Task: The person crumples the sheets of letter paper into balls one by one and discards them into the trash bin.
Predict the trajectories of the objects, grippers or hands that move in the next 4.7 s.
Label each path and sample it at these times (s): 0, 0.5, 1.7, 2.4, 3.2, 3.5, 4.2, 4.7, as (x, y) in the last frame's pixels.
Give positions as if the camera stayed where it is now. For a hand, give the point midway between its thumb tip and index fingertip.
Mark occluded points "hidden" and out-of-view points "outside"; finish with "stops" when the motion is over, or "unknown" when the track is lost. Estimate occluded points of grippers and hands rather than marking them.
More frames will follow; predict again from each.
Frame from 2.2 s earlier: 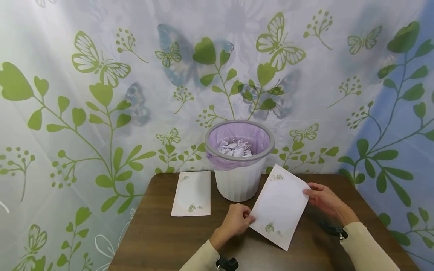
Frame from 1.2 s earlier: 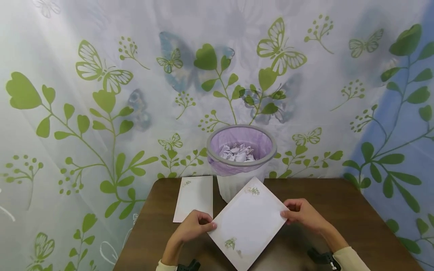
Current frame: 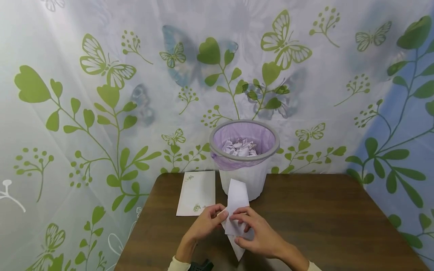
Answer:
white floral letter paper: (237, 215) (235, 215) (244, 231) (244, 238) (243, 227) (245, 227) (241, 211) (244, 216)
left hand: (232, 217) (229, 213) (229, 212) (238, 231) (237, 219) (241, 221) (239, 215) (241, 213)
right hand: (236, 230) (248, 214) (258, 215) (250, 210) (249, 214) (252, 216) (252, 204) (249, 209)

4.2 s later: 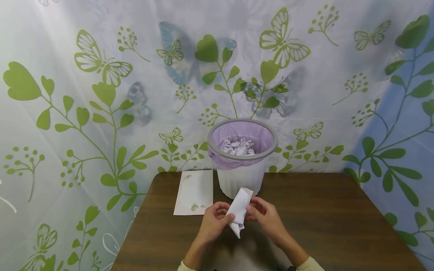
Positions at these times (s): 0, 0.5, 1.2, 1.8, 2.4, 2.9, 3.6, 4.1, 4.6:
white floral letter paper: (239, 211) (242, 216) (243, 229) (236, 219) (239, 214) (242, 216) (241, 215) (241, 213) (239, 212)
right hand: (250, 203) (247, 208) (247, 218) (242, 220) (247, 218) (249, 210) (245, 215) (248, 212) (243, 213)

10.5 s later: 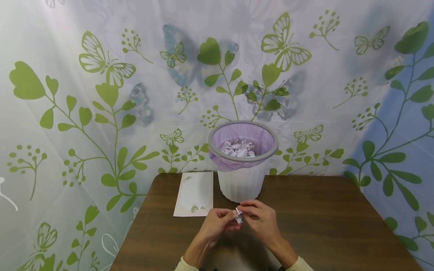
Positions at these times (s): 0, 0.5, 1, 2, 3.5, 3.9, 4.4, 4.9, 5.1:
white floral letter paper: (239, 216) (238, 214) (238, 211) (237, 206) (236, 209) (237, 211) (236, 211) (239, 211) (240, 210)
left hand: (242, 215) (242, 215) (241, 212) (239, 207) (237, 210) (237, 212) (237, 213) (241, 213) (241, 211)

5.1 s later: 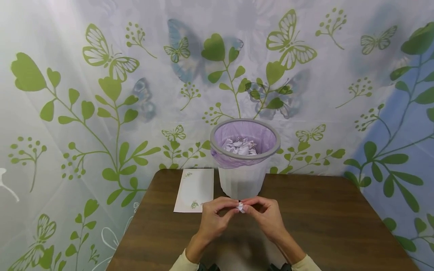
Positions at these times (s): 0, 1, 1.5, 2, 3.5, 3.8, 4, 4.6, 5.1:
white floral letter paper: (241, 207) (242, 185) (245, 171) (245, 153) hidden hidden hidden hidden hidden
left hand: (243, 208) (243, 188) (245, 174) (245, 156) (216, 157) (202, 168) (194, 178) (189, 195) (190, 198)
right hand: (247, 207) (248, 185) (249, 169) (251, 154) (252, 170) (242, 185) (235, 193) (225, 200) (220, 201)

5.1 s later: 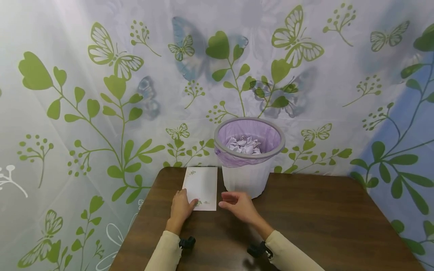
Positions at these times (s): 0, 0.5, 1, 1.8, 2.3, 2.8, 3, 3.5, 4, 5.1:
white floral letter paper: (200, 188) (198, 197) (198, 210) (198, 221) (198, 222) (202, 221) (208, 217) (224, 217) (239, 214) (232, 215)
left hand: (194, 196) (191, 207) (189, 220) (186, 231) (181, 228) (180, 224) (185, 224) (193, 223) (203, 219) (229, 214)
right hand: (223, 200) (217, 198) (215, 197) (220, 204) (220, 207) (227, 207) (234, 208) (259, 213) (277, 211) (238, 222)

